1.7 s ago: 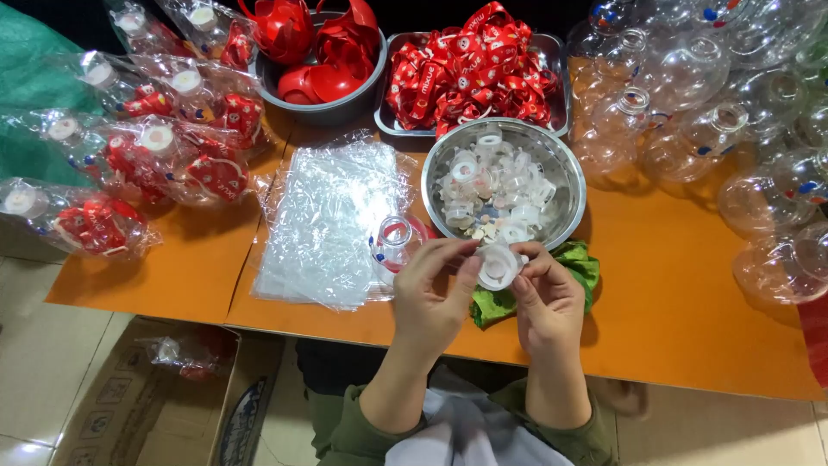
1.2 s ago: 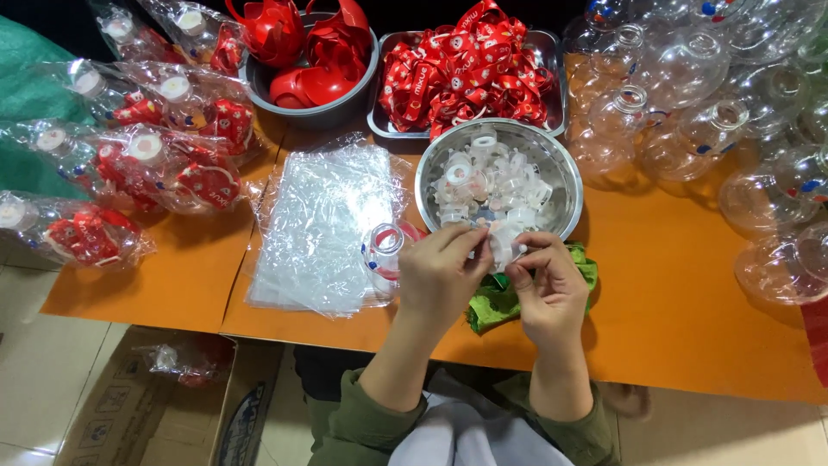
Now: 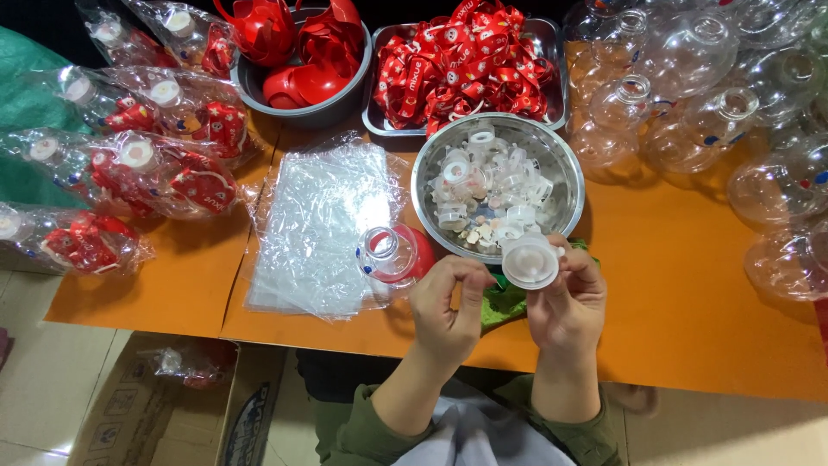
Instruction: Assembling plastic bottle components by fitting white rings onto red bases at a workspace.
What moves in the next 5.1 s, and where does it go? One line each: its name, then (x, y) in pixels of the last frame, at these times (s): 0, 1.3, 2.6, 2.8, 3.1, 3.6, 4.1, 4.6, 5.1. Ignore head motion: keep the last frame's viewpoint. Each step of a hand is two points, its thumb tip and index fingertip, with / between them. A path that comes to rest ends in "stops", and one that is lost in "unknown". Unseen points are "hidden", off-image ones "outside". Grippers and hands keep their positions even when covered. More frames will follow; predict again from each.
translucent white bottle cap: (530, 261) (529, 274) (501, 265) (513, 256) (514, 254) (489, 257) (478, 254) (414, 236) (388, 244)
left hand: (476, 268)/(489, 283) (474, 273)/(490, 285) (491, 269)/(486, 265) (476, 254)/(487, 249) (475, 255)/(474, 250) (498, 285)/(477, 239) (418, 284)/(378, 259) (413, 262)/(372, 232) (423, 250)/(389, 228)
right hand: (555, 273)/(558, 270) (556, 293)/(560, 300) (513, 277)/(518, 280) (538, 270)/(537, 273) (538, 266)/(537, 272) (507, 289)/(518, 243) (473, 278)/(489, 221) (416, 258)/(414, 204) (384, 263)/(364, 227)

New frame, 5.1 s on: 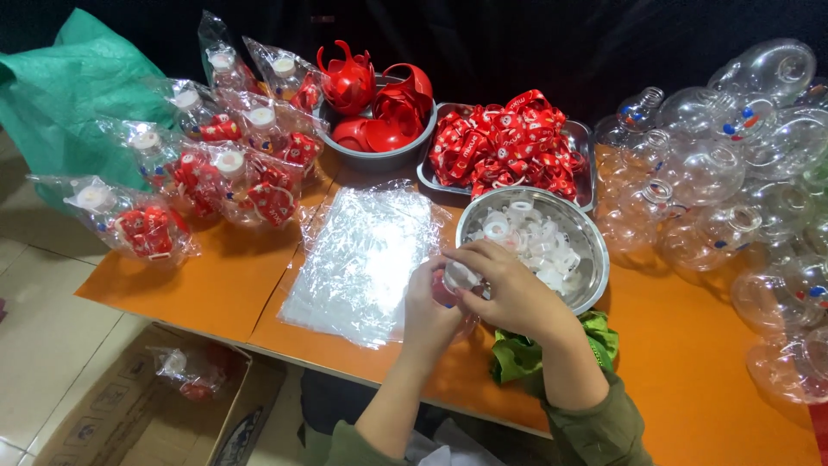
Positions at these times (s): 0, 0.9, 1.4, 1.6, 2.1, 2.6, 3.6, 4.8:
translucent white bottle cap: (461, 274) (470, 275) (473, 269) (466, 270) (467, 283) (468, 273) (471, 279) (547, 241)
clear bottle with red base: (448, 287) (461, 292) (460, 294) (460, 296) (460, 297) (460, 297) (462, 303) (433, 297)
left hand: (479, 289)/(452, 263) (489, 293)/(465, 268) (483, 295)/(464, 270) (480, 292)/(459, 269) (490, 291)/(463, 270) (490, 304)/(453, 272) (482, 300)/(458, 275) (565, 261)/(531, 227)
right hand: (454, 290)/(441, 256) (472, 308)/(467, 243) (452, 281)/(471, 255) (459, 273)/(468, 241) (456, 267)/(481, 267) (457, 281)/(468, 247) (455, 286)/(470, 265) (535, 256)/(553, 216)

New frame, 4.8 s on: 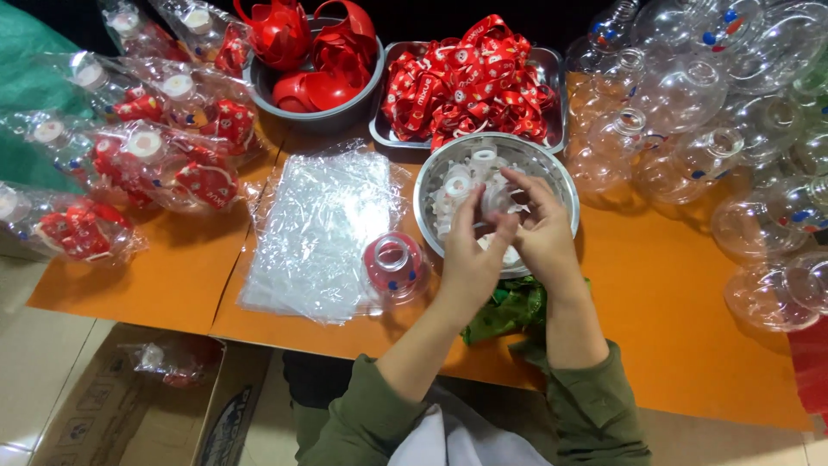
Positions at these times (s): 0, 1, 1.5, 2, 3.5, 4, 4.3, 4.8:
translucent white bottle cap: hidden hidden hidden hidden hidden (490, 176) (491, 185) (485, 203)
left hand: (514, 220)/(480, 184) (500, 215)/(500, 194) (497, 216)/(501, 196) (494, 216)/(505, 190) (463, 208)/(447, 188) (459, 204)/(454, 185) (467, 200)/(479, 190) (467, 205)/(497, 193)
right hand: (486, 215)/(503, 168) (510, 212)/(506, 191) (508, 213)/(509, 191) (513, 212)/(511, 193) (493, 180)/(496, 164) (502, 186)/(501, 169) (502, 207)/(507, 193) (490, 223)/(496, 212)

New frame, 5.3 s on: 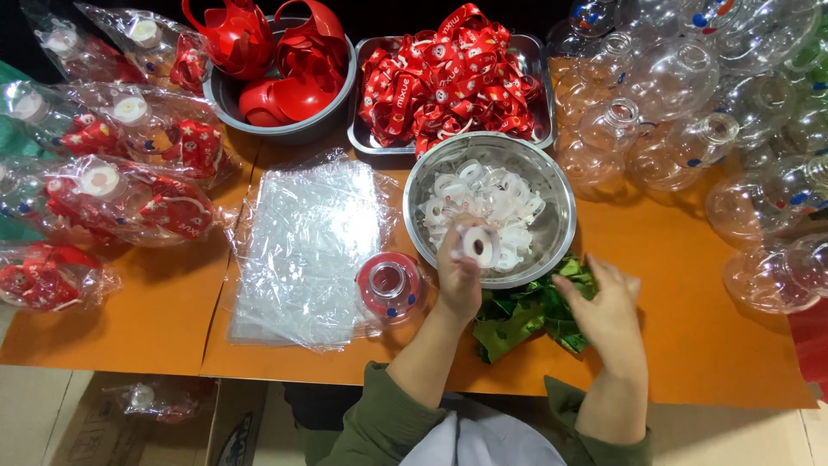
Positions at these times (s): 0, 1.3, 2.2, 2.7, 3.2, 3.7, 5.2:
translucent white bottle cap: (477, 246) (503, 248) (510, 242) (505, 252) (517, 260) (517, 259) (516, 246)
shiny green cloth: (532, 315) (510, 331) (509, 328) (524, 327) (521, 323) (515, 324) (515, 314)
left hand: (458, 256)/(492, 229) (499, 248)/(510, 238) (505, 245)/(517, 239) (532, 266)/(517, 235) (552, 293)/(527, 240) (543, 288)/(529, 239) (503, 242)/(511, 248)
right hand: (553, 279)/(584, 262) (521, 274)/(501, 277) (519, 263)/(517, 261) (550, 278)/(542, 261) (548, 280)/(540, 282) (536, 273)/(529, 269) (540, 256)/(543, 254)

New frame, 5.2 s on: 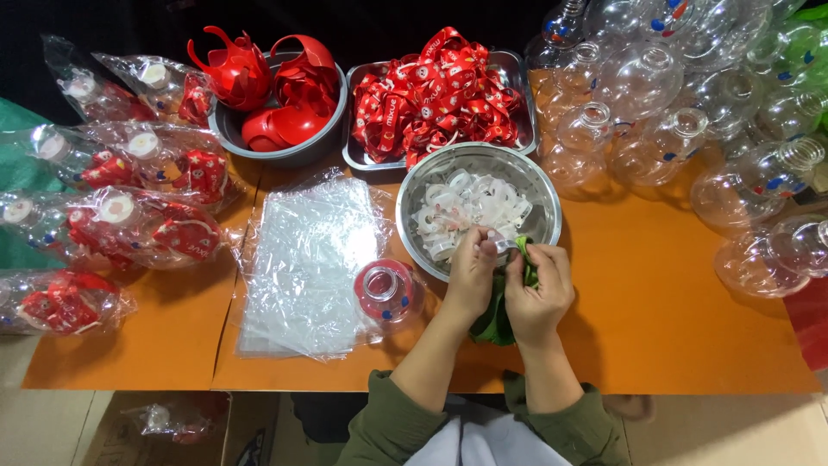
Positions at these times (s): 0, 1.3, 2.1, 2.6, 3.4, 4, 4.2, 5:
translucent white bottle cap: (499, 242) (453, 221) (442, 212) (444, 215) (470, 226) (472, 227) stops
shiny green cloth: (501, 306) (543, 281) (552, 288) stops
left hand: (485, 239)/(497, 245) (425, 220)/(475, 209) (418, 219)/(466, 201) (416, 219)/(469, 203) (480, 236)/(476, 235) (473, 237)/(472, 241) stops
right hand: (522, 249)/(523, 247) (516, 310)/(525, 294) (480, 248)/(458, 249) (480, 236)/(468, 234) (483, 236)/(483, 229) stops

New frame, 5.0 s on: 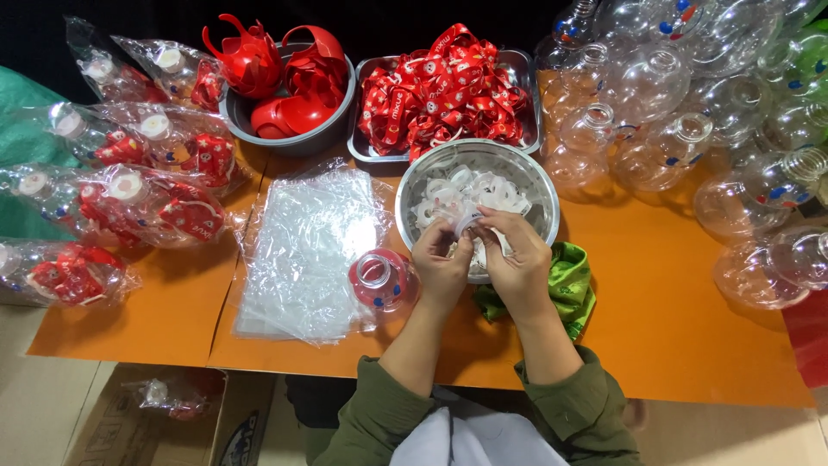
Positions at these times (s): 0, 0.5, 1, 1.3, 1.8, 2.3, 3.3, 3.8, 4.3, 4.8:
translucent white bottle cap: (468, 221) (466, 222) (469, 227) (477, 229) (474, 225) (483, 224) (467, 236) stops
left hand: (470, 229)/(468, 234) (466, 228)/(467, 235) (468, 232)/(467, 239) (476, 232)/(477, 234) (470, 226)/(473, 226) (482, 227)/(483, 227) (468, 242)/(465, 238) (461, 242)/(459, 236) (462, 243)/(455, 233) (463, 246)/(457, 230)
right hand: (475, 222)/(475, 223) (475, 223)/(474, 229) (484, 229)/(484, 233) (480, 232)/(489, 214) (480, 233)/(484, 203) (494, 227)/(496, 204) (473, 246)/(478, 220) (472, 238)/(482, 220) (475, 235)/(474, 236) (477, 233)/(470, 238)

